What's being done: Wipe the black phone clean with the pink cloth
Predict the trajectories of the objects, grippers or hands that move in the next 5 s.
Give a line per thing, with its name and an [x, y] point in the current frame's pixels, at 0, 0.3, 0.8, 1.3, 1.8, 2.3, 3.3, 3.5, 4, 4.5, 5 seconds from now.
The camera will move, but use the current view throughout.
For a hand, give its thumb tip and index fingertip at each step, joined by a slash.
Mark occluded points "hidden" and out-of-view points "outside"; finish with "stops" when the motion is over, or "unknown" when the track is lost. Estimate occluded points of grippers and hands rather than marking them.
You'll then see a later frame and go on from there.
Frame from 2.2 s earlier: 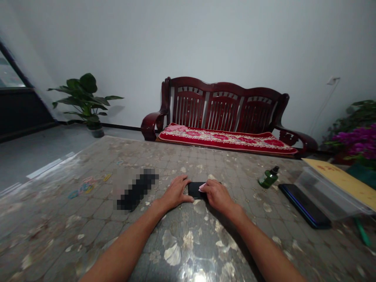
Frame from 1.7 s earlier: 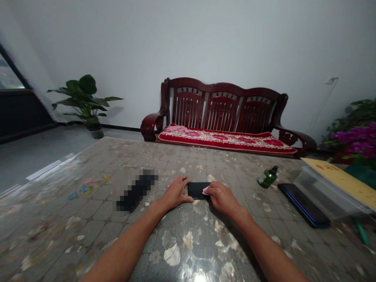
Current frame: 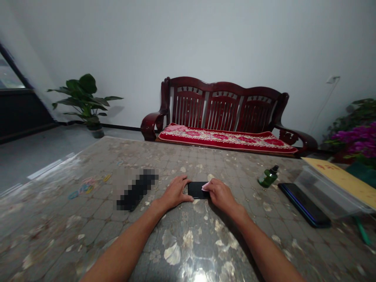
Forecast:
small pink cloth: [206, 186] [194, 189] [194, 188] [199, 187] [196, 184] [213, 185] [208, 189] [215, 186] [212, 183] [197, 183] [192, 183]
right hand: [210, 190]/[201, 190] [200, 193]/[192, 194] [200, 191]/[192, 192] [205, 190]/[198, 189] [200, 188]/[194, 189] [217, 187]/[211, 187] [213, 193]/[205, 193] [219, 190]/[212, 189] [215, 186]/[209, 186] [201, 188]/[195, 188] [197, 188]/[190, 189]

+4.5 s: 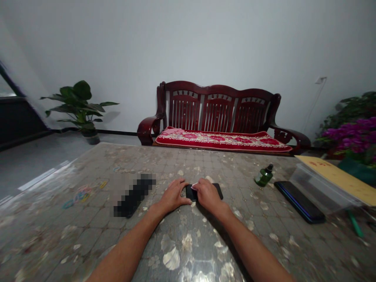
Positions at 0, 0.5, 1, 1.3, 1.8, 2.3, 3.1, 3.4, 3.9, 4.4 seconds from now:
small pink cloth: [194, 186] [190, 186] [200, 189] [211, 185] [209, 188] [212, 191] [219, 191] [207, 196] [201, 193] [202, 187]
right hand: [199, 190]/[193, 191] [195, 191]/[189, 192] [208, 192]/[199, 192] [214, 190]/[207, 189] [214, 193]/[206, 191] [218, 192]/[211, 191] [226, 195]/[216, 194] [214, 199]/[204, 201] [206, 196]/[198, 197] [205, 191]/[200, 190]

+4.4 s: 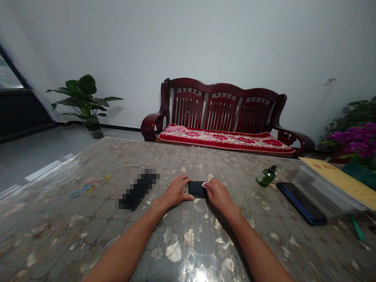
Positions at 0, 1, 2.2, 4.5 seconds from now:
black smartphone: [204, 190] [205, 189] [206, 189] [226, 196]
small pink cloth: [204, 185] [207, 183] [201, 187] [231, 182]
left hand: [193, 200]/[192, 182] [193, 199]/[191, 182] [193, 199]/[191, 182] [214, 182]/[211, 185]
right hand: [208, 188]/[202, 187] [212, 186]/[206, 185] [207, 190]/[198, 190] [236, 215]/[230, 181]

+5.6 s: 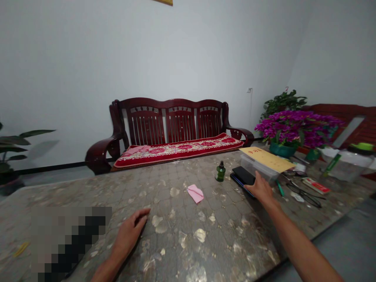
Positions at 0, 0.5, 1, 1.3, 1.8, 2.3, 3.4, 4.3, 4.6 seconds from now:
black smartphone: [76, 244] [76, 244] [76, 244] [75, 244] [87, 229] [145, 212] [170, 207] stops
small pink cloth: [196, 193] [196, 193] [196, 193] [196, 193] [193, 191] [198, 186] [178, 198] [177, 198] [181, 197]
left hand: [146, 216]/[149, 211] [146, 218]/[150, 213] [140, 215]/[144, 209] [105, 222]/[104, 212] [94, 234]/[83, 222] [146, 222]/[146, 195] [159, 223]/[157, 203] stops
right hand: [245, 184]/[256, 172] [244, 186]/[256, 174] [244, 188]/[254, 176] [244, 185]/[255, 174] [195, 195]/[197, 183] [198, 186]/[198, 182] [184, 198]/[179, 198] [180, 199]/[178, 201] [185, 197]/[181, 199]

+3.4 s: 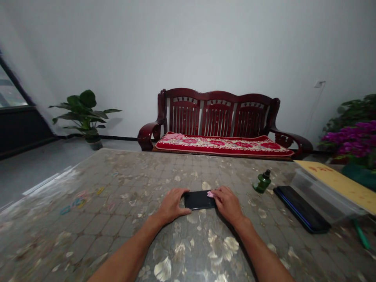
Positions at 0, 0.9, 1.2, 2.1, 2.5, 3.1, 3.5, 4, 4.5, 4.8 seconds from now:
small pink cloth: [210, 193] [209, 194] [212, 193] [212, 192] [212, 194] [215, 192] [210, 194] [210, 193] [207, 191] [198, 195]
left hand: [189, 211]/[189, 192] [189, 210]/[188, 193] [188, 210]/[189, 193] [191, 211]/[193, 191] [193, 212]/[194, 189] [194, 213]/[194, 189] [194, 212]/[194, 188] stops
right hand: [216, 196]/[211, 194] [212, 195]/[209, 197] [217, 195]/[212, 196] [216, 194]/[212, 195] [217, 197]/[212, 197] [219, 194]/[215, 195] [216, 196]/[212, 197] [215, 195]/[210, 196] [211, 193]/[207, 194] [204, 196]/[199, 198]

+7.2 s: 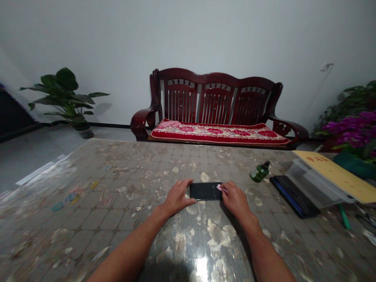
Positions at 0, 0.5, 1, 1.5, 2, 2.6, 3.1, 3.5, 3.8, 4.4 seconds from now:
black smartphone: [207, 191] [207, 191] [207, 190] [206, 190] [209, 187] [207, 186] [206, 184] stops
small pink cloth: [220, 187] [216, 187] [210, 188] [211, 186] [225, 177] [222, 175] [221, 173] [216, 177] [210, 178] [205, 179]
left hand: [194, 201]/[193, 182] [194, 200]/[193, 183] [195, 200]/[193, 183] [196, 201]/[197, 188] [196, 190]/[195, 187] [194, 188]/[194, 184] [192, 184]/[191, 184] [192, 184]/[193, 183] [192, 184]/[193, 182] [194, 186]/[194, 186]
right hand: [224, 190]/[219, 190] [220, 191]/[215, 190] [216, 191]/[211, 192] [216, 189]/[211, 189] [224, 175]/[223, 176] [221, 172]/[220, 175] [224, 176]/[221, 174] [221, 180]/[215, 177] [216, 182]/[209, 179] [209, 185]/[201, 182]

